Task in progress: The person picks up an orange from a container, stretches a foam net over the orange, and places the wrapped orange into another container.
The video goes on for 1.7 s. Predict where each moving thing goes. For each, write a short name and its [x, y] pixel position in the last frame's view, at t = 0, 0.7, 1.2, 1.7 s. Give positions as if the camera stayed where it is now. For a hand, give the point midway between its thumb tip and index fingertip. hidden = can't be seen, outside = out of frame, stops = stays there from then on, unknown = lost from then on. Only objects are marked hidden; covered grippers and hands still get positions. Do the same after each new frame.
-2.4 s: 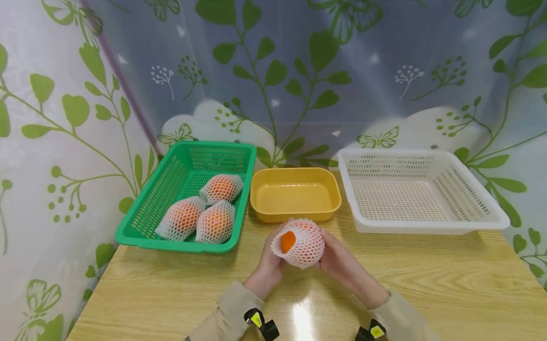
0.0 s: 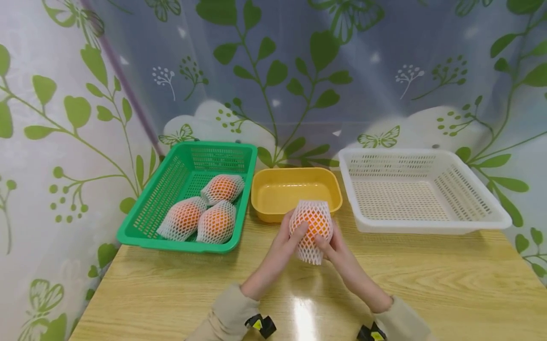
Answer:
orange wrapped in white foam net: [311, 228] [261, 195] [199, 151] hidden
left hand: [303, 212] [265, 185] [204, 150] unknown

